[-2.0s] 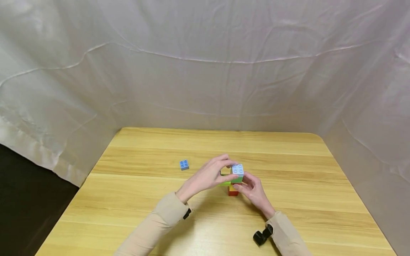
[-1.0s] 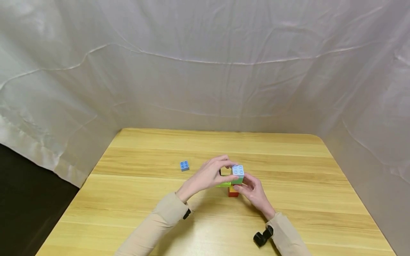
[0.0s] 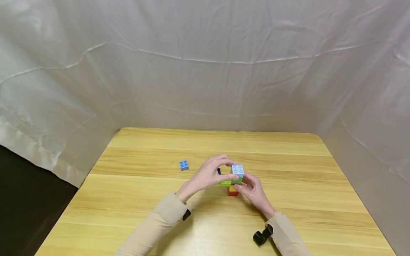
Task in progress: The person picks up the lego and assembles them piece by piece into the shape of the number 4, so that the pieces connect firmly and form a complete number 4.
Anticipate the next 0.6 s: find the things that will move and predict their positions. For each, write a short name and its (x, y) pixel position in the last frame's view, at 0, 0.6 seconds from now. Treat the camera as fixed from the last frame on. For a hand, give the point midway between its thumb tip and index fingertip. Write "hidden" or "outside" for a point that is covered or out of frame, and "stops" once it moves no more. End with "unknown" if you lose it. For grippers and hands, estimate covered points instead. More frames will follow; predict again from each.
left hand: (239, 172) (211, 161)

